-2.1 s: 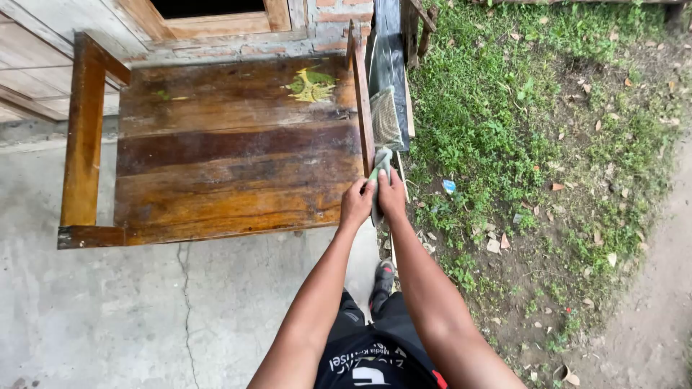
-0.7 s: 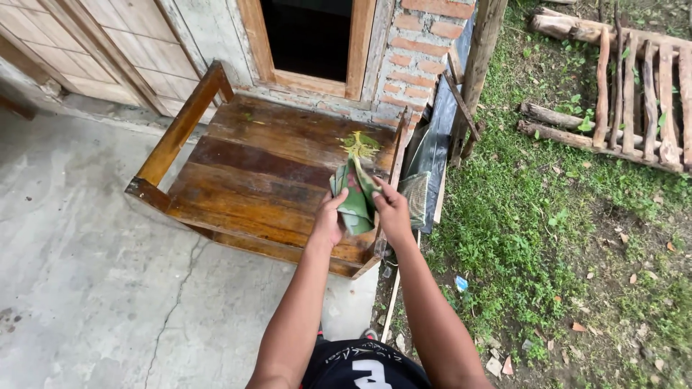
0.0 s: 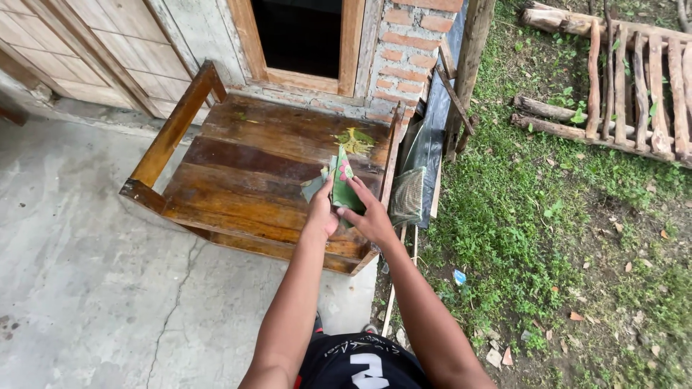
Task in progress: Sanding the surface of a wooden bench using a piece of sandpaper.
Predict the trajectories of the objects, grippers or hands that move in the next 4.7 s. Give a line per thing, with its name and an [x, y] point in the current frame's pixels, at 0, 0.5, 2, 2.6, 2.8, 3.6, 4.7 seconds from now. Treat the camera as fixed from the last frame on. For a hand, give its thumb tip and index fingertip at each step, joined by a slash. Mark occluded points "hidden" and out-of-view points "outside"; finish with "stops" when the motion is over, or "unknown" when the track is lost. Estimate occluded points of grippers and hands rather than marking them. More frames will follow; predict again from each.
folded green-grey sandpaper: [339, 186] [346, 195] [331, 199] [333, 199] [339, 190] [375, 170] [370, 185]
left hand: [331, 176]/[345, 175] [328, 178]/[346, 177] [315, 186]/[337, 186] [326, 188]/[334, 189] [337, 183]/[341, 183] [382, 173]/[381, 174] [369, 182]/[378, 190]
right hand: [340, 211]/[349, 179] [356, 201]/[355, 195] [349, 229]/[322, 208] [362, 218]/[348, 194] [384, 199]/[377, 189] [394, 170]/[385, 170] [397, 160]/[388, 177]

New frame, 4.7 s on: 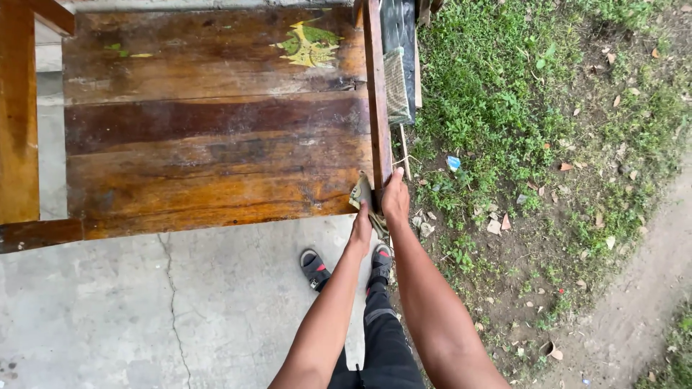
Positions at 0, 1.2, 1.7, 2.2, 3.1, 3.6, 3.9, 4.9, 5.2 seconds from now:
folded green-grey sandpaper: [364, 198] [366, 194] [378, 168] [387, 154] [388, 122] [383, 99] [376, 69] [373, 11] outside
left hand: [363, 200]/[375, 197] [362, 199]/[371, 190] [374, 181]/[388, 171] [382, 162]/[377, 146] [386, 129]/[374, 116] [381, 105]/[371, 95] [373, 76]/[381, 79] [369, 18]/[375, 22] outside
right hand: [402, 169]/[388, 184] [406, 168]/[386, 186] [401, 168]/[386, 177] [395, 169]/[385, 182] [393, 136]/[383, 148] [392, 114]/[383, 129] [387, 71]/[383, 71] [385, 28]/[380, 58] [388, 21]/[382, 52]

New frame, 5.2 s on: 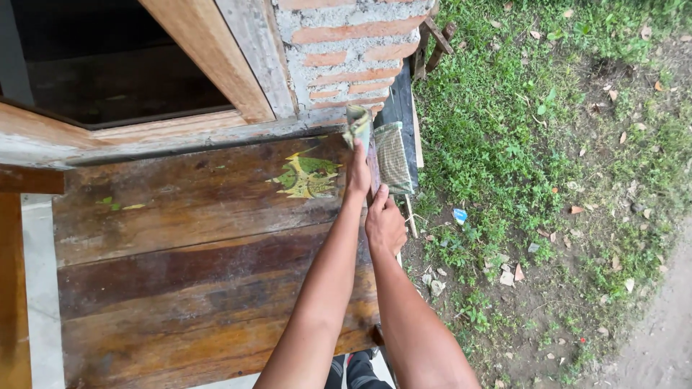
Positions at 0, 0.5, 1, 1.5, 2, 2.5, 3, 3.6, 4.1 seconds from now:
folded green-grey sandpaper: [359, 129] [348, 139] [363, 187] [357, 159] [358, 181] [361, 224] [361, 247] [364, 293] [370, 311]
left hand: [357, 141]/[362, 128] [347, 136]/[364, 140] [357, 199]/[375, 190] [347, 161]/[365, 158] [352, 178]/[375, 176] [355, 224]/[366, 217] [360, 247]/[373, 236] [363, 295]/[378, 281] [369, 316]/[377, 298]
right hand: [384, 186]/[379, 200] [385, 185]/[379, 202] [385, 184]/[379, 199] [387, 187]/[382, 202] [390, 191]/[389, 200] [391, 200]/[404, 196] [378, 250]/[379, 229] [392, 301]/[392, 281] [394, 320]/[386, 307]

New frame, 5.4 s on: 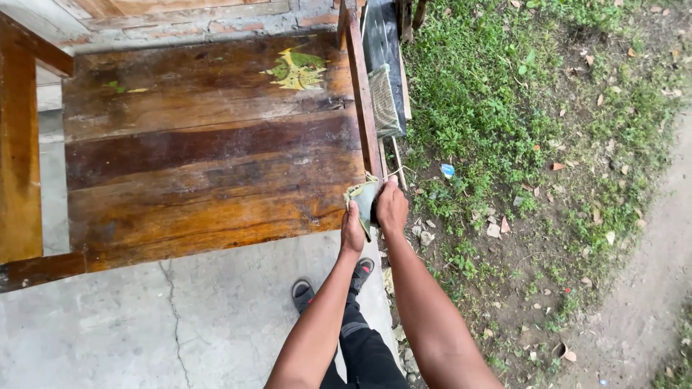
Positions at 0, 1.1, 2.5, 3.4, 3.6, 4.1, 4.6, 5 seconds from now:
folded green-grey sandpaper: [363, 201] [360, 187] [347, 192] [323, 206] [314, 203] [336, 203] [339, 201] [306, 199]
left hand: [352, 200]/[362, 190] [361, 192]/[372, 188] [354, 207]/[346, 187] [351, 220]/[340, 198] [345, 212]/[332, 191] [307, 212]/[293, 190] [287, 212]/[280, 190] [280, 211]/[275, 193]
right hand: [393, 180]/[385, 191] [400, 158]/[383, 170] [400, 165]/[383, 179] [400, 166]/[385, 187] [392, 169]/[385, 180] [369, 171]/[377, 157] [321, 203]/[333, 180] [285, 204]/[296, 182]

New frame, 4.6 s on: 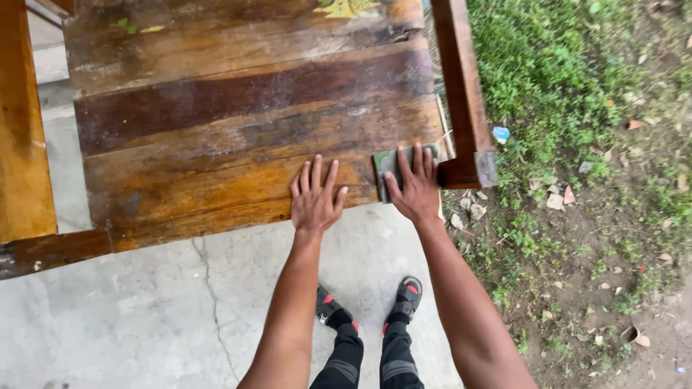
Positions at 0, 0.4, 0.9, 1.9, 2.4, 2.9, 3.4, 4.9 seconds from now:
folded green-grey sandpaper: [405, 173] [363, 171] [393, 167] [406, 153] [377, 172] [367, 159] [366, 158] [371, 164]
right hand: [386, 175]/[400, 147] [341, 177]/[353, 150] [374, 162]/[392, 139] [384, 154]/[399, 128] [356, 178]/[365, 150] [345, 165]/[349, 143] [340, 165]/[345, 139] [348, 170]/[352, 145]

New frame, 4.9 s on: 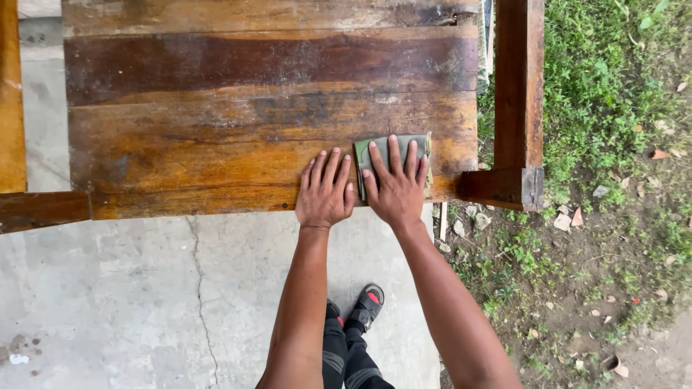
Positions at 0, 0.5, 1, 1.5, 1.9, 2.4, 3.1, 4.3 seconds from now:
folded green-grey sandpaper: [393, 168] [402, 161] [443, 143] [384, 165] [425, 158] [413, 164] [290, 175] [358, 141]
left hand: [349, 184]/[347, 157] [346, 186]/[348, 157] [347, 186]/[349, 157] [344, 188]/[347, 158] [344, 187]/[348, 157] [346, 188]/[344, 157] [236, 176]/[232, 151] [231, 178]/[230, 156]
right hand: [367, 172]/[374, 144] [377, 158]/[392, 131] [417, 142]/[431, 118] [360, 171]/[364, 144] [399, 161]/[409, 133] [386, 166]/[397, 138] [265, 181]/[273, 151] [333, 138]/[355, 116]

